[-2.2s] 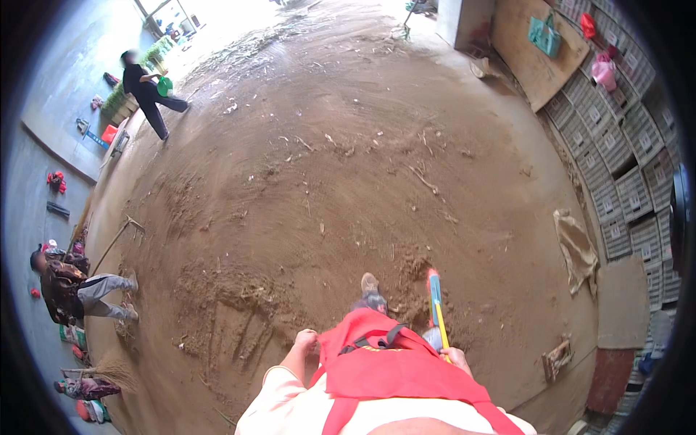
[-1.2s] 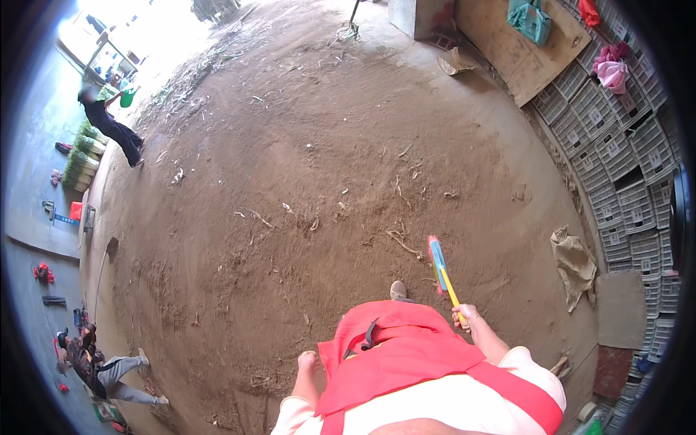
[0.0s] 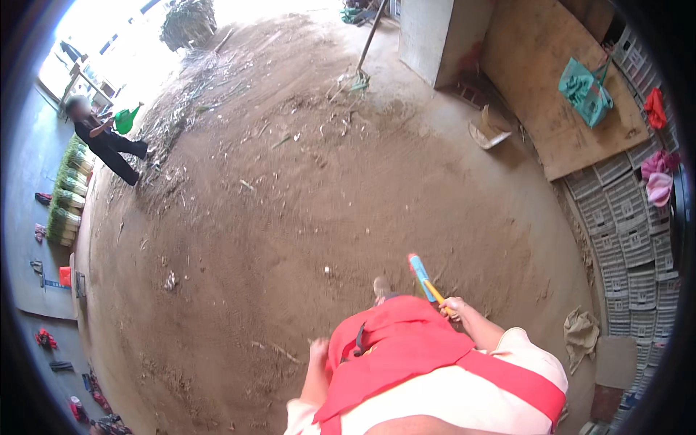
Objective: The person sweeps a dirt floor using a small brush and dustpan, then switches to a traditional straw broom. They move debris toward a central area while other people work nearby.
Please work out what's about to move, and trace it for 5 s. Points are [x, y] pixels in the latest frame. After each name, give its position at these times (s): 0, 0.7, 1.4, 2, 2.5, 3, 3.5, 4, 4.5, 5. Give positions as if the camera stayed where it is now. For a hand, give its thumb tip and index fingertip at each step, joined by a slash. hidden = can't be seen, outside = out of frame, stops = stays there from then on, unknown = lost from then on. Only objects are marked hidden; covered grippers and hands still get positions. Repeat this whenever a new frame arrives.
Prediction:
small plastic broom with yellow handle: [427, 285] [325, 120] [302, 69] [298, 29] [335, 2] [399, 34] stops
left hand: [326, 340]/[327, 339] [272, 212]/[272, 213] [256, 158]/[258, 156] [242, 94]/[243, 96] [251, 88]/[249, 89] [252, 60]/[252, 60] [239, 47]/[240, 49] [246, 48]/[248, 48] [224, 45]/[225, 46] [228, 34]/[229, 36]
right hand: [440, 309]/[440, 309] [347, 145]/[349, 147] [315, 76]/[316, 77] [299, 33]/[300, 34] outside [310, 18]/[310, 19] [288, 22]/[289, 25] [267, 15]/[267, 16] [251, 14]/[251, 15] [260, 12]/[261, 14]

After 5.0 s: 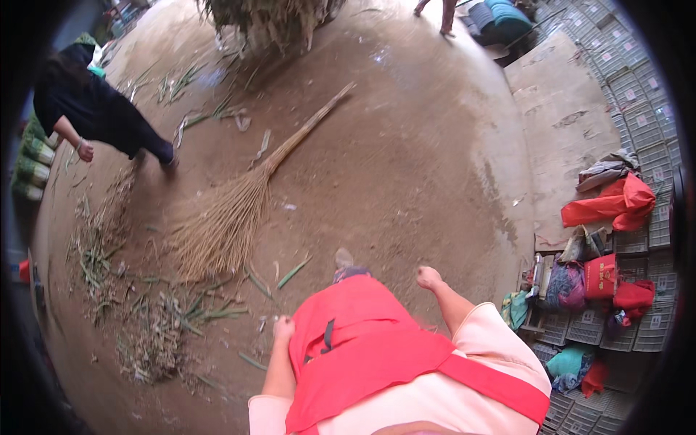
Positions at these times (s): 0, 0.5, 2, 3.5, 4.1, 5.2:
large straw broom: [261, 174] [261, 174] [265, 180] [103, 79] [132, 199] [274, 171]
left hand: [289, 320]/[288, 318] [316, 276]/[306, 274] [305, 220]/[299, 226] [142, 86]/[107, 129] [315, 236]/[317, 251] [423, 146]/[412, 165]
right hand: [419, 279]/[417, 276] [345, 160]/[340, 154] [281, 167]/[276, 160] [149, 84]/[139, 94] [115, 183]/[110, 219] [295, 174]/[303, 179]

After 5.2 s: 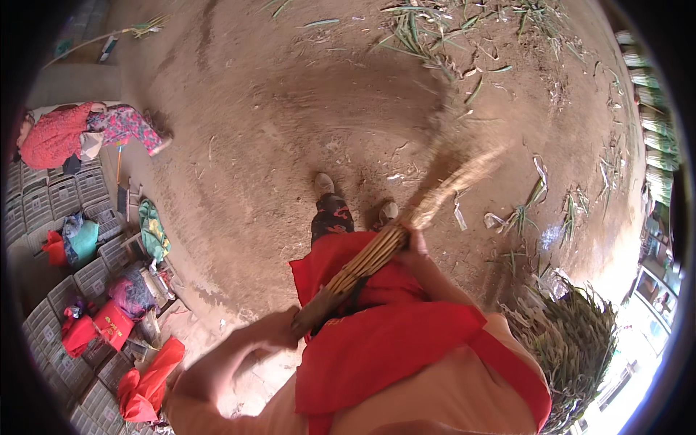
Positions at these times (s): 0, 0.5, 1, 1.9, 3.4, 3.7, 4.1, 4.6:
large straw broom: [419, 214] [422, 164] [258, 73] [401, 37] outside outside outside outside
left hand: [298, 344]/[297, 318] [272, 276]/[263, 254] [228, 227]/[218, 222] [246, 107]/[251, 95] [128, 47]/[140, 41] [120, 42]/[127, 41] [105, 57]/[108, 59] outside
right hand: [402, 221]/[391, 222] [396, 173]/[389, 173] [246, 102]/[251, 108] [403, 61]/[387, 64] outside outside outside outside

